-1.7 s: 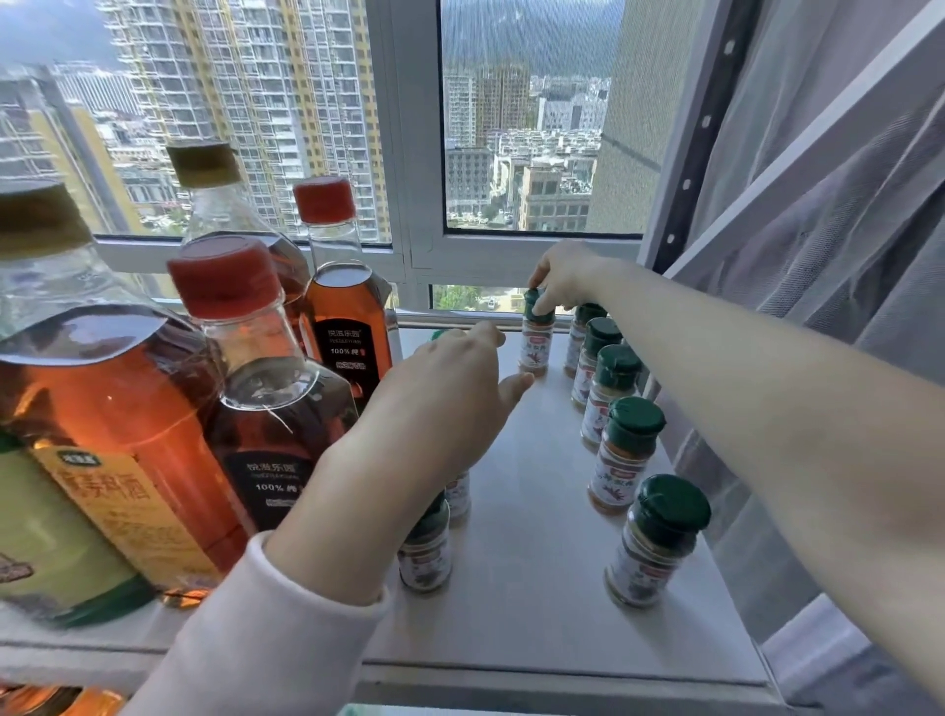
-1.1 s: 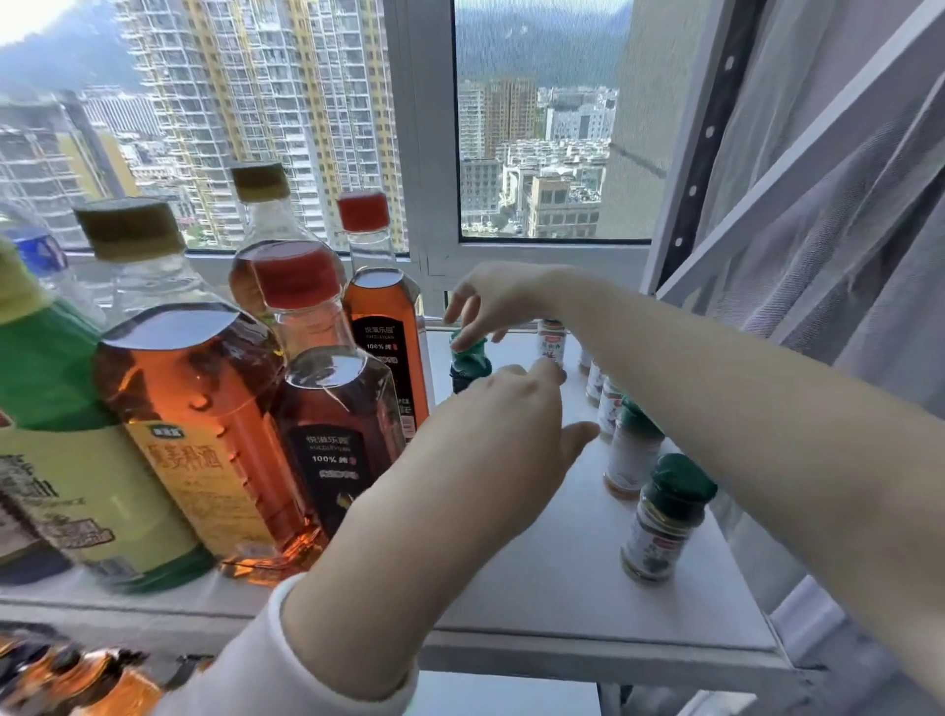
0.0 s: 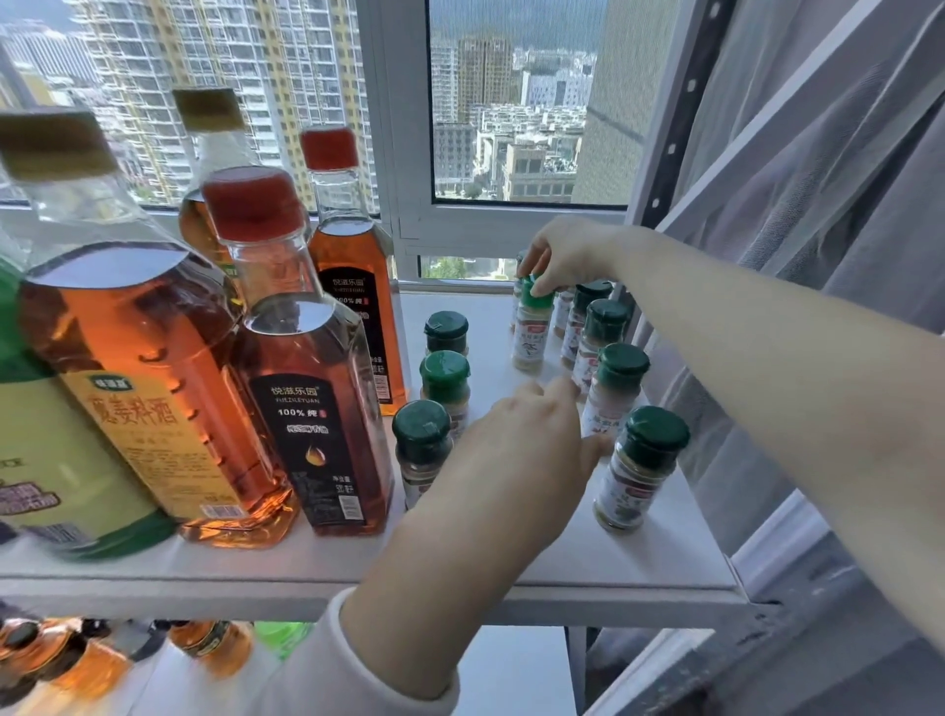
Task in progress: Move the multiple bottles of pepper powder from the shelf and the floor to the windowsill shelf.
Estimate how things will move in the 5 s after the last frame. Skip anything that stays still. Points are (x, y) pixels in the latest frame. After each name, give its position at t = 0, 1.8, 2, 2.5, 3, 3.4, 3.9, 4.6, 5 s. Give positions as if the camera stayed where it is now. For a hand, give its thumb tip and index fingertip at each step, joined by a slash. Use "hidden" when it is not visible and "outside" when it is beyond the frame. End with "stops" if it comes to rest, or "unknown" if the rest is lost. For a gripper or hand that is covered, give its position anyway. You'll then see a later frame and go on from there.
pepper jar with dark green cap: (446, 343) (497, 357) (522, 351) (532, 350) (543, 349) stops
pepper jar with bright green cap: (446, 390) (446, 390) (446, 390) (446, 390) (446, 390) (449, 392) (518, 401) (542, 408) (551, 400)
left hand: (611, 428)/(575, 391) (626, 459)/(588, 408) (621, 469)/(585, 424) unknown
right hand: (529, 291)/(519, 277) (492, 332)/(475, 313) (518, 328)/(500, 310) unknown

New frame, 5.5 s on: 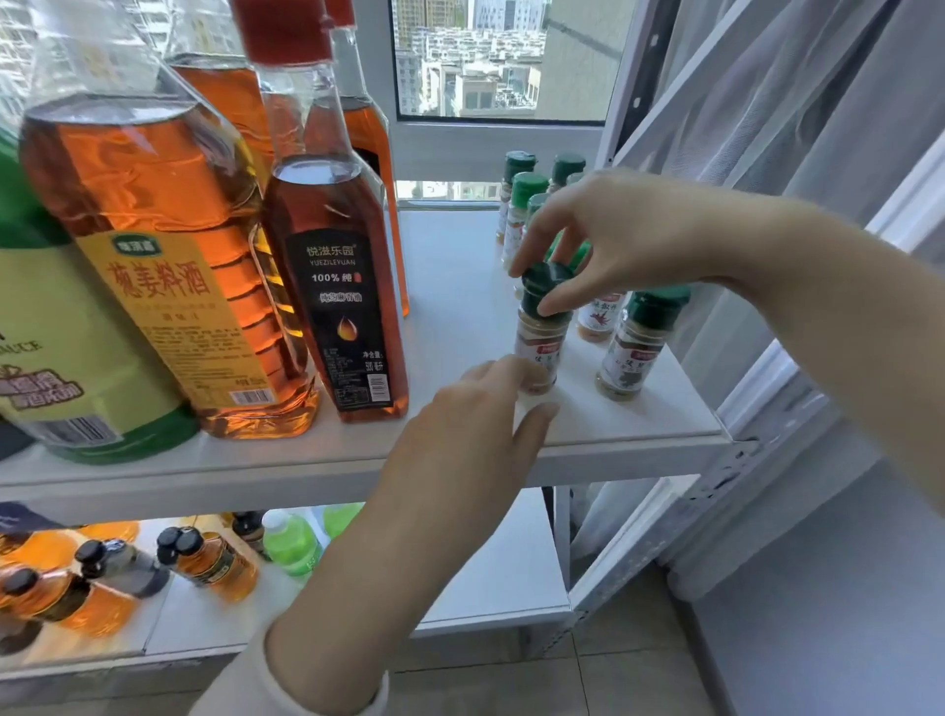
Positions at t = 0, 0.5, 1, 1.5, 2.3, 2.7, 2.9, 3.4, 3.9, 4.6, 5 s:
pepper jar with dark green cap: (542, 328) (560, 337) (572, 336) (582, 338) stops
left hand: (559, 395)/(554, 364) (552, 385)/(528, 328) (581, 376)/(565, 335) (590, 378)/(574, 335) (522, 284)/(527, 290) (532, 281)/(541, 271) (470, 303)/(460, 273) (463, 357)/(433, 319) (481, 360)/(469, 327) (419, 353)/(301, 297) (423, 338)/(307, 286)
right hand: (524, 311)/(496, 279) (577, 283)/(560, 214) (606, 372)/(647, 327) (610, 380)/(644, 339) (734, 282)/(631, 281) (818, 271)/(695, 231) (777, 244)/(726, 177) (563, 265)/(547, 227) (544, 259)/(544, 233) (417, 121)/(431, 84) (354, 165)/(364, 110)

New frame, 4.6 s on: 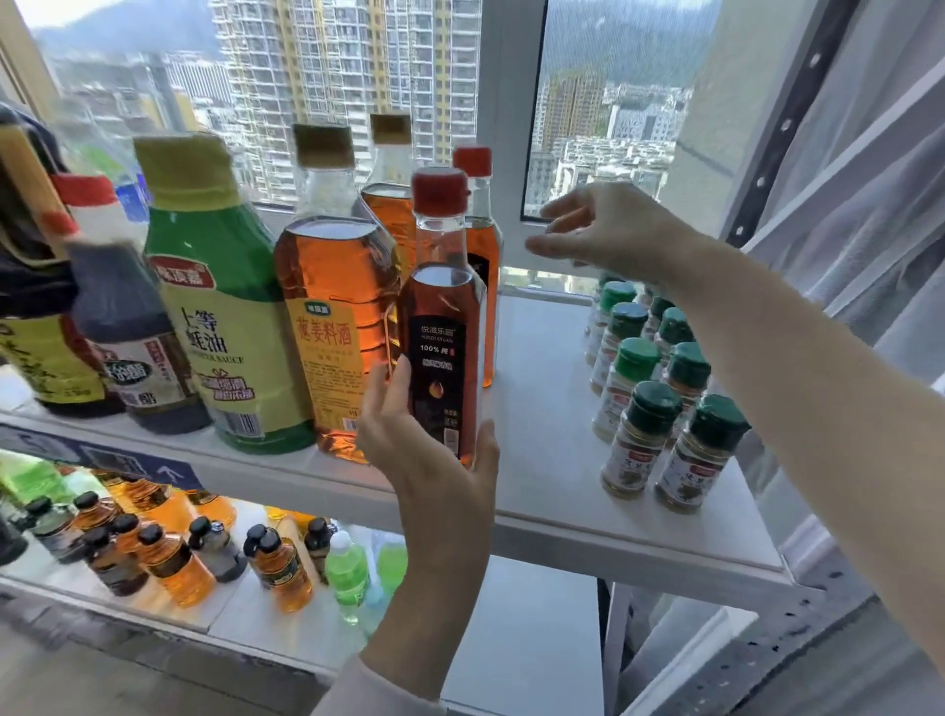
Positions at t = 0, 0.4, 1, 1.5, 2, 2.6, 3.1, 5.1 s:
red-capped oil bottle with black label: (440, 340) (439, 332) (484, 337) (529, 342) (538, 343) (548, 351) (555, 363) (555, 363)
red-capped oil bottle with black label: (480, 269) (478, 268) (524, 281) (574, 284) (579, 284) (562, 266) stops
left hand: (487, 418)/(409, 358) (494, 406)/(415, 351) (527, 417)/(428, 356) (573, 428)/(485, 359) (579, 430)/(505, 366) (598, 430)/(500, 357) (393, 267)/(272, 196) unknown
right hand: (520, 245)/(539, 216) (469, 266)/(487, 226) (520, 273)/(527, 234) (570, 283)/(571, 240) (576, 282)/(574, 239) (589, 215)/(610, 207) outside unknown

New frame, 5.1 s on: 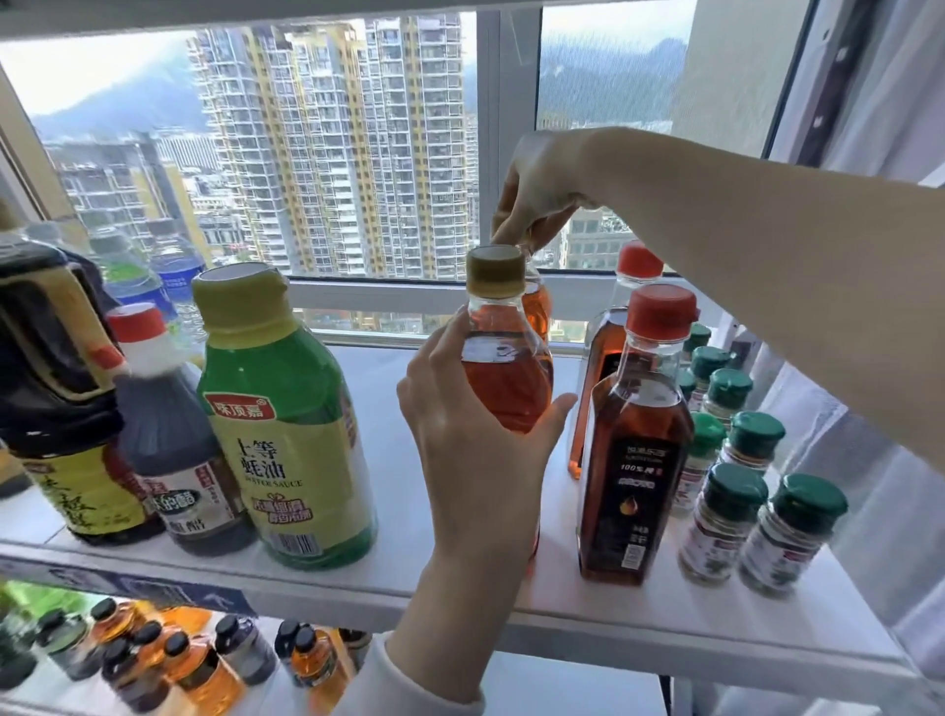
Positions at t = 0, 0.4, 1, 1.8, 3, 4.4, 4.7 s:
cooking wine bottle with yellow label: hidden hidden (519, 412) (523, 433) stops
cooking wine bottle with yellow label: hidden hidden (501, 328) (488, 345) stops
green oyster sauce bottle: (283, 428) (283, 428) (283, 428) (283, 428) (332, 417) (371, 417) (371, 417)

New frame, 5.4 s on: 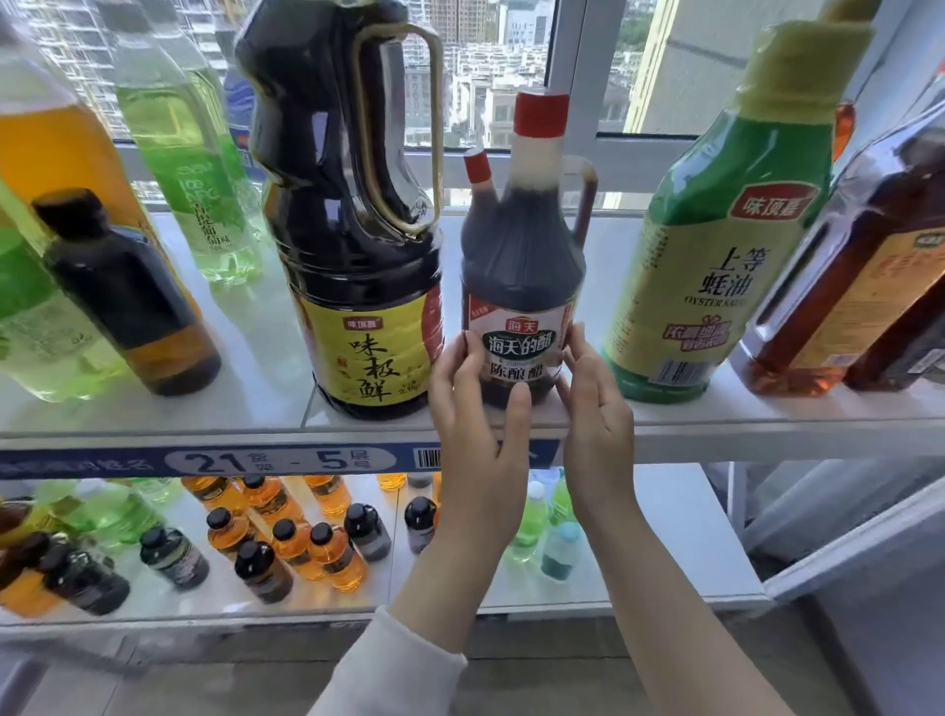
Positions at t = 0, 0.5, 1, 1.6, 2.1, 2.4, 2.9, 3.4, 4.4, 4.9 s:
dark vinegar jug with red cap: (521, 269) (541, 267) (538, 268) (538, 268) (538, 268) (538, 268) (543, 267) (554, 271) stops
large dark soy sauce jug: (351, 199) (351, 199) (351, 199) (378, 205) (386, 202) (383, 216) stops
left hand: (521, 382)/(487, 332) (545, 374)/(510, 322) (304, 343)/(269, 294) (362, 361)/(322, 300) (374, 357)/(334, 294) (443, 398)/(433, 343) (546, 390)/(498, 329) (560, 393)/(511, 328) (674, 382)/(626, 335) (834, 404)/(800, 343)
right hand: (578, 353)/(569, 314) (592, 352)/(590, 313) (413, 371)/(449, 315) (431, 365)/(450, 313) (432, 373)/(451, 320) (575, 383)/(569, 342) (585, 354)/(590, 310) (584, 359)/(601, 313) (733, 368)/(731, 317) (886, 382)/(894, 342)

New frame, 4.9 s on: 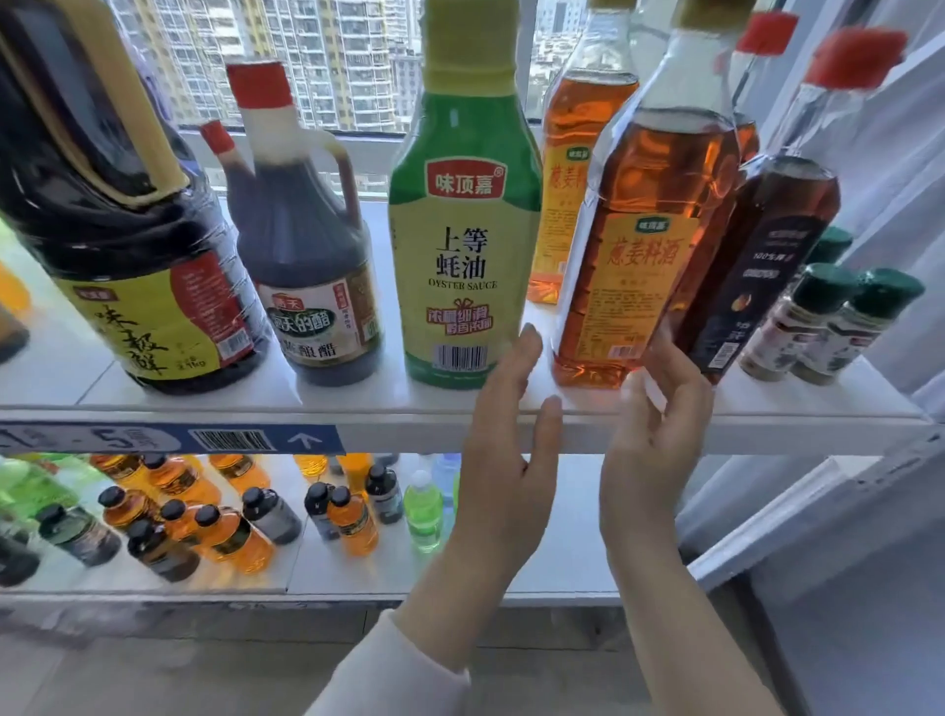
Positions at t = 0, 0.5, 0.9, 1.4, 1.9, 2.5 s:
cooking wine bottle with yellow label: (647, 221) (640, 225) (619, 220) (619, 221) (629, 220) (629, 220)
left hand: (554, 394)/(538, 331) (590, 353)/(588, 308) (579, 352)/(554, 308) (598, 358)/(572, 309) (711, 398)/(685, 342) (724, 373)/(697, 321)
right hand: (632, 373)/(649, 332) (628, 341)/(639, 314) (610, 343)/(625, 312) (630, 353)/(623, 307) (771, 387)/(773, 341) (737, 356)/(768, 313)

